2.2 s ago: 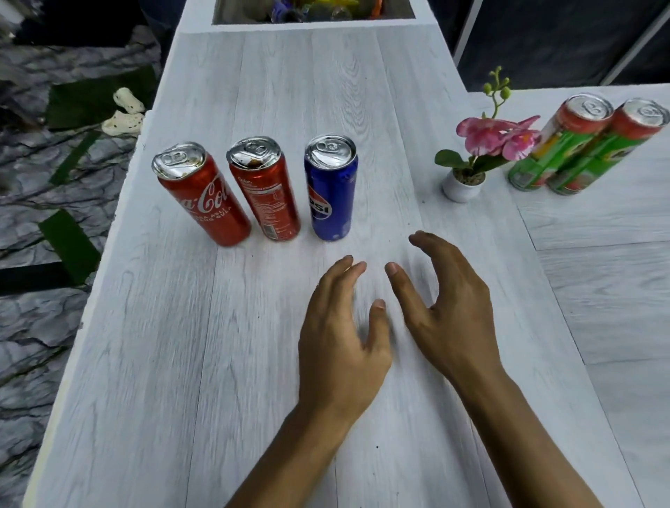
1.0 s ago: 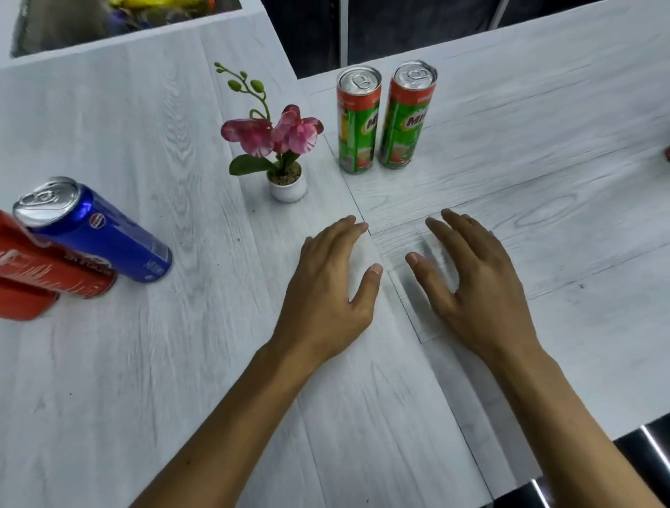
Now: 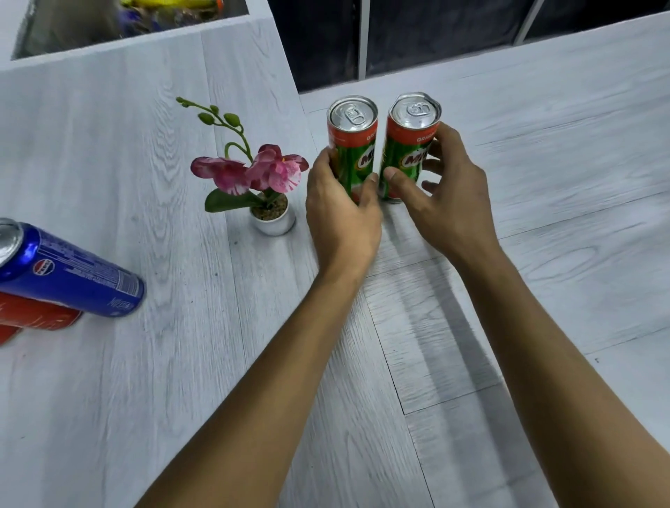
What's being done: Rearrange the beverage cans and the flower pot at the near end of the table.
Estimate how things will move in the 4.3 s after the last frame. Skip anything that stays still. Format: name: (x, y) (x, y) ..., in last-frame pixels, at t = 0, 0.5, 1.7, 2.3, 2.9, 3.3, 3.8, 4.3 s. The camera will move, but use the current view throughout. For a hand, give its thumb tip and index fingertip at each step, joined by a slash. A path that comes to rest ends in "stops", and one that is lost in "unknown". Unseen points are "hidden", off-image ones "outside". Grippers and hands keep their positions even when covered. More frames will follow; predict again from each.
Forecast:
green Milo can: (353, 147) (360, 187) (149, 269) (131, 267) (138, 257) (132, 253) stops
green Milo can: (408, 147) (425, 174) (218, 264) (200, 248) (196, 240) stops
left hand: (373, 171)/(331, 144) (379, 209)/(337, 181) (181, 294)/(123, 267) (164, 282)/(104, 269) (168, 276)/(106, 262) (161, 273)/(95, 261) (147, 299)/(76, 282) (139, 347)/(124, 318)
right hand: (390, 167)/(424, 123) (405, 194)/(445, 154) (187, 298)/(229, 241) (176, 275)/(209, 223) (169, 266)/(205, 219) (167, 269)/(210, 218) (176, 283)/(226, 223) (199, 339)/(231, 289)

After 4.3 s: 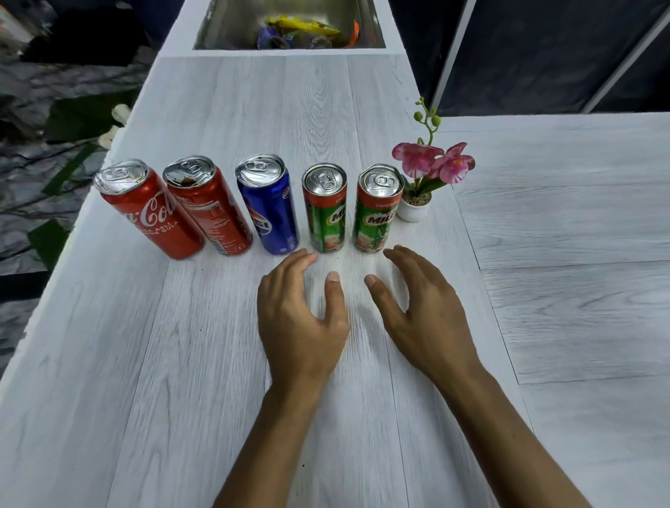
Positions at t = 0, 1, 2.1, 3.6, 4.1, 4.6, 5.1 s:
pink orchid in white pot: (418, 193) (418, 193) (419, 192) (473, 235) (418, 281) (291, 299) (257, 283)
left hand: (333, 272)/(313, 251) (437, 318)/(425, 274) (460, 324)/(450, 281) (415, 344)/(408, 293) (316, 374)/(316, 317) (206, 400)/(211, 334) (185, 400)/(188, 335)
right hand: (371, 278)/(388, 250) (449, 294)/(476, 252) (409, 212)/(425, 199) (455, 253)/(480, 236) (396, 300)/(426, 279) (275, 316)/(304, 290) (241, 300)/(276, 272)

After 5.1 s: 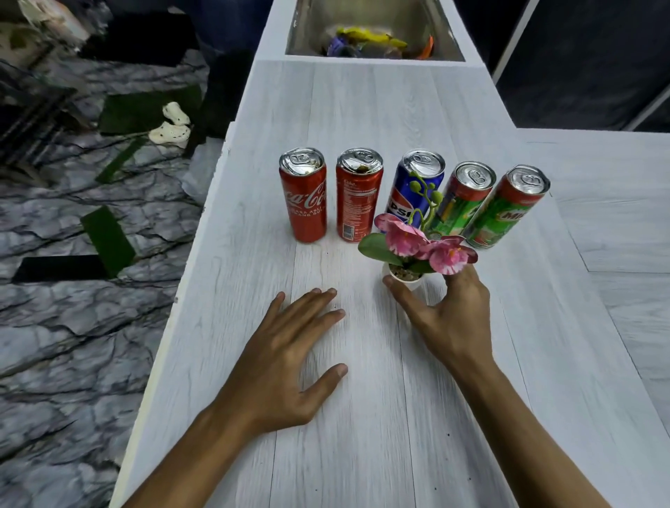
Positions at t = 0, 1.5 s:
left hand: (347, 365)/(343, 308) (354, 379)/(354, 321)
right hand: (391, 280)/(416, 258) (386, 294)/(421, 257)

